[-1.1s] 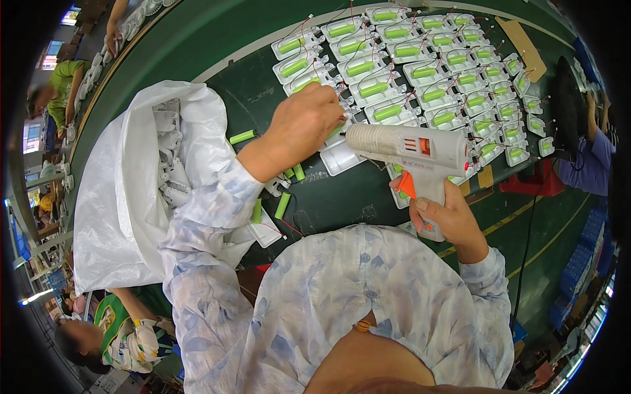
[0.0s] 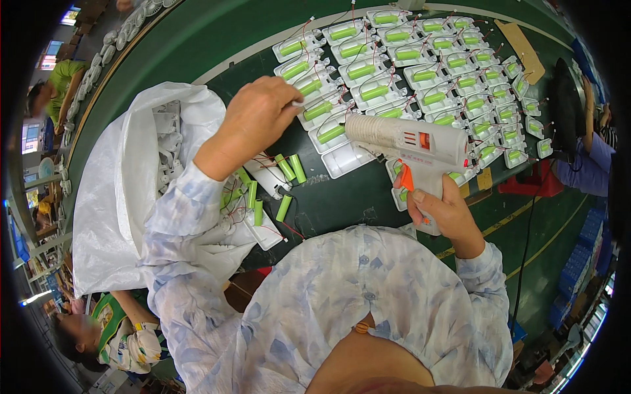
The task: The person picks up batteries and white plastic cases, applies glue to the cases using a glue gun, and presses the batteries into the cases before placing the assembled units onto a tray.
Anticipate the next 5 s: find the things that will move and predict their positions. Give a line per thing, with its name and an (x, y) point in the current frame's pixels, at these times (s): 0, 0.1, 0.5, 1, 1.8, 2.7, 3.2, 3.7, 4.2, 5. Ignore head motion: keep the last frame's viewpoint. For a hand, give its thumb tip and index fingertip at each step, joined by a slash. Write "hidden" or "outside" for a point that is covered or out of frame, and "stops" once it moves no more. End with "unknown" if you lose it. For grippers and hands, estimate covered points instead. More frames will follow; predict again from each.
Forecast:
white hot glue gun: (416, 151) (416, 151) (418, 159) (426, 176) (422, 182) (428, 189) (429, 185) (428, 180) (426, 174) (427, 171)
green battery with wires: hidden hidden (247, 132) (260, 122) (293, 137) (347, 157) stops
left hand: (294, 109)/(296, 99) (275, 119)/(277, 112) (236, 135)/(244, 125) (260, 118)/(264, 102) (292, 118)/(296, 114) (346, 140)/(351, 132) (298, 153)/(300, 150) (199, 172)/(196, 171) (171, 179)/(140, 163) (165, 138)/(160, 118)
right hand: (415, 192)/(403, 180) (414, 194)/(403, 182) (418, 200)/(408, 190) (429, 217)/(416, 197) (425, 220)/(412, 204) (426, 227)/(415, 204) (426, 222)/(417, 204) (433, 220)/(416, 205) (437, 216)/(419, 198) (435, 213)/(423, 199)

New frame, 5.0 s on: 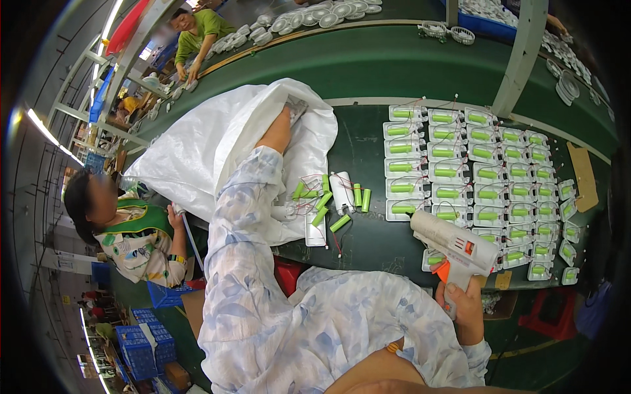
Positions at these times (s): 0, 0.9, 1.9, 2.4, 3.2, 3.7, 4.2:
white hot glue gun: (458, 249) (459, 247) (462, 250) (464, 250) (470, 249) (472, 251) (466, 241)
white plastic case: hidden (334, 198) (385, 228) (385, 228) (385, 228) (400, 237) (401, 224)
white plastic case: hidden hidden (387, 257) (387, 257) (391, 266) (396, 262) (402, 250)
left hand: (279, 127)/(283, 111) (321, 222)/(332, 203) (346, 263)/(365, 232) (376, 251)/(388, 244) (371, 281)/(376, 275) (380, 273)/(394, 257) (397, 271)/(405, 245)
right hand: (449, 285)/(446, 273) (451, 281)/(442, 267) (450, 286)/(449, 259) stops

